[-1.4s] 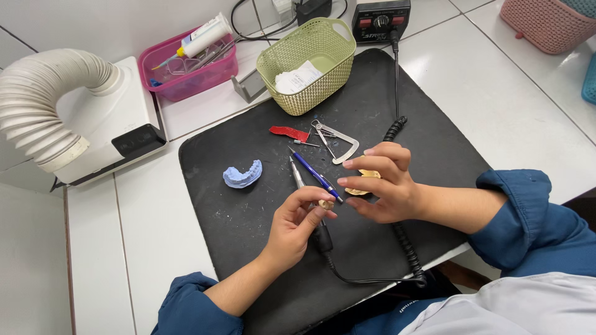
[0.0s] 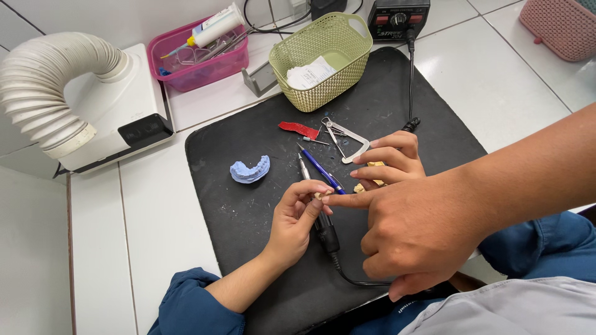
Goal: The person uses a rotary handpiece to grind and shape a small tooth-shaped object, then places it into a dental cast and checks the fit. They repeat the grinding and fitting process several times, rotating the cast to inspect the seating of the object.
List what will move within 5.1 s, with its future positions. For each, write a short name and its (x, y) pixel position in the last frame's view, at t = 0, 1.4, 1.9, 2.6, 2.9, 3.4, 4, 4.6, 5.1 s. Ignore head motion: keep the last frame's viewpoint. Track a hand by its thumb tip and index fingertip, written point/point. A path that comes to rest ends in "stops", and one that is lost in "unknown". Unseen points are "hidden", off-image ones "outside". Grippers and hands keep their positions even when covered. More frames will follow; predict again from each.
small tooth-shaped dental piece: (319, 195) (274, 184) (287, 195) (310, 199) (315, 198) (315, 199) stops
black rotary handpiece: (322, 221) (332, 227) (397, 176) (419, 196) (413, 220) (412, 221) stops
left hand: (320, 200)/(325, 190) (276, 188)/(273, 178) (291, 198)/(285, 189) (312, 202)/(309, 192) (315, 202)/(313, 192) (319, 201)/(314, 191) stops
right hand: (398, 308)/(397, 260) (322, 201)/(320, 198) (357, 177)/(344, 155) (368, 199)/(364, 181) (361, 216)/(353, 196) stops

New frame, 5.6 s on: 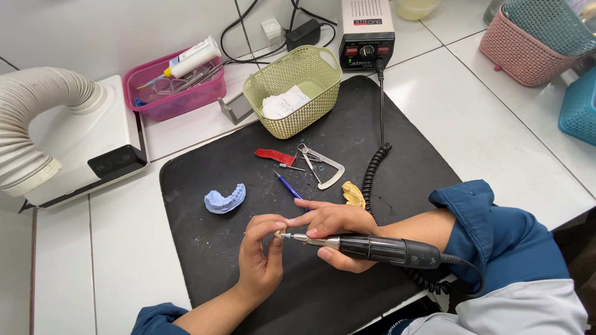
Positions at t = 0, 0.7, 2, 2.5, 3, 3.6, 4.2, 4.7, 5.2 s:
black rotary handpiece: (369, 248) (381, 251) (381, 263) (380, 269) (378, 272) (380, 272) (377, 276) stops

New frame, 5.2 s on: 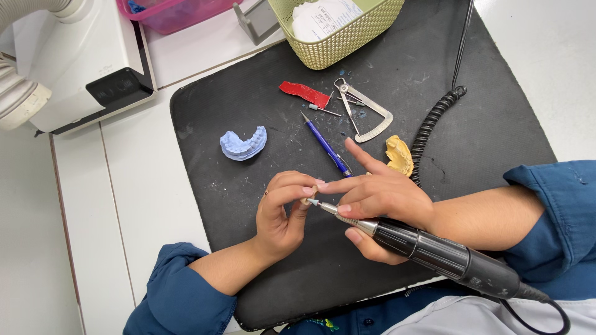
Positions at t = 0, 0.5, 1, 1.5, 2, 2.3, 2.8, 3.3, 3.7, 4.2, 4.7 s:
small tooth-shaped dental piece: (308, 198) (308, 199) (309, 198) (308, 201) (304, 190) (271, 172) (273, 151) (262, 148) (251, 145) (234, 141) (258, 162)
black rotary handpiece: (416, 246) (415, 245) (417, 248) (421, 253) (433, 240) (393, 221) (358, 207) (334, 200) stops
yellow dental cast: (399, 155) (399, 155) (399, 155) (399, 155) (399, 155) (399, 155) (399, 155) (399, 155) (399, 155) (350, 153) (301, 189)
metal caliper gauge: (366, 110) (366, 110) (366, 110) (366, 110) (366, 110) (366, 110) (366, 110) (366, 110) (366, 110) (366, 110) (372, 121)
left hand: (314, 197)/(308, 190) (314, 198)/(308, 191) (315, 199)/(306, 192) (315, 200)/(307, 194) (308, 194)/(298, 188) (272, 179)/(262, 165) (269, 152)/(264, 147) (282, 160)/(276, 153) (284, 160)/(272, 154) (238, 148)/(237, 138) (260, 168)/(260, 156)
right hand: (352, 227)/(349, 213) (352, 230)/(347, 213) (354, 230)/(349, 213) (350, 235)/(344, 216) (364, 224)/(360, 204) (340, 210)/(344, 189) (350, 170)/(360, 174) (346, 164)/(344, 149) (389, 198)/(369, 149) (361, 196)/(339, 177) (355, 122)/(351, 91)

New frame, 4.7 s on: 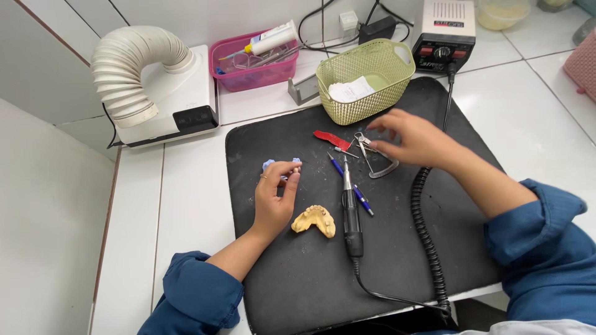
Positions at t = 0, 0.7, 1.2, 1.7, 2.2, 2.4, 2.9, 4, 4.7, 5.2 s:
small tooth-shaped dental piece: (296, 170) hidden hidden (307, 186) (293, 196) (298, 195) (291, 182) hidden hidden hidden
metal caliper gauge: (377, 155) (382, 138) (384, 130) (382, 143) stops
red and blue articulating paper strip: (332, 140) (332, 140) (332, 140) (335, 131) (322, 162) (328, 165) (314, 166) (344, 162) (326, 207) (323, 213)
left hand: (296, 175)/(298, 166) (314, 192)/(314, 185) (314, 197)/(317, 186) (308, 193)/(309, 180) (296, 202)/(292, 187) (295, 203)/(296, 185) (289, 189)/(293, 177) (323, 221)/(302, 197) (335, 232)/(311, 210) (336, 230)/(312, 211)
right hand: (367, 150)/(363, 132) (376, 154)/(376, 136) (378, 143)/(385, 113) (347, 143)/(347, 135) (350, 154)/(347, 156) (354, 160)/(351, 161) (333, 157)/(331, 155) (346, 157)/(345, 165) (330, 210)/(327, 203) (330, 218)/(333, 209)

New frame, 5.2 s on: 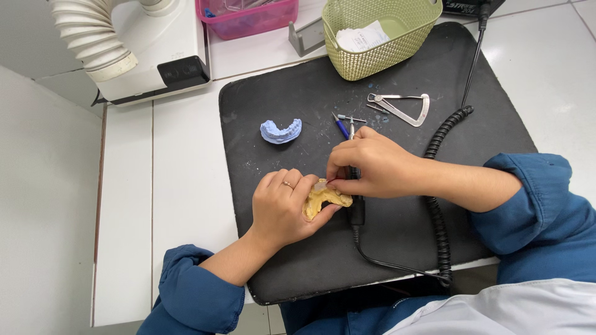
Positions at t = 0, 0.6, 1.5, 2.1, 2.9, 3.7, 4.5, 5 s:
yellow dental cast: (325, 197) (326, 201) (326, 205) (327, 210) (328, 208) (328, 203) stops
red and blue articulating paper strip: (326, 184) (328, 186) (328, 190) (334, 195) (336, 192) (337, 192) (334, 190) (341, 177)
left hand: (338, 205)/(314, 183) (340, 209)/(316, 186) (341, 215)/(317, 189) (341, 222)/(320, 192) (342, 217)/(320, 189) (340, 209)/(317, 184) stops
right hand: (333, 192)/(337, 183) (337, 193)/(336, 186) (337, 197)/(334, 188) (344, 202)/(343, 194) (349, 197)/(351, 190) (346, 196)/(350, 188) (341, 198)/(345, 188) (349, 189)/(352, 180)

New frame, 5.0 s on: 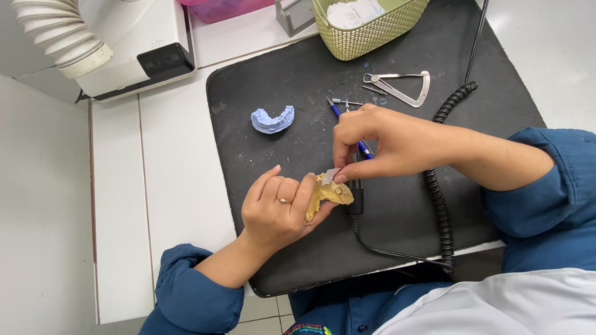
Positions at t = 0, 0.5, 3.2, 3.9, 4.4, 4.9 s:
yellow dental cast: (327, 194) (328, 195) hidden hidden (310, 195) (309, 194)
red and blue articulating paper strip: (334, 174) (330, 182) hidden hidden (317, 174) (312, 183)
left hand: (335, 200)/(311, 176) (336, 194)/(313, 173) outside outside (323, 199)/(305, 170) (320, 201)/(297, 176)

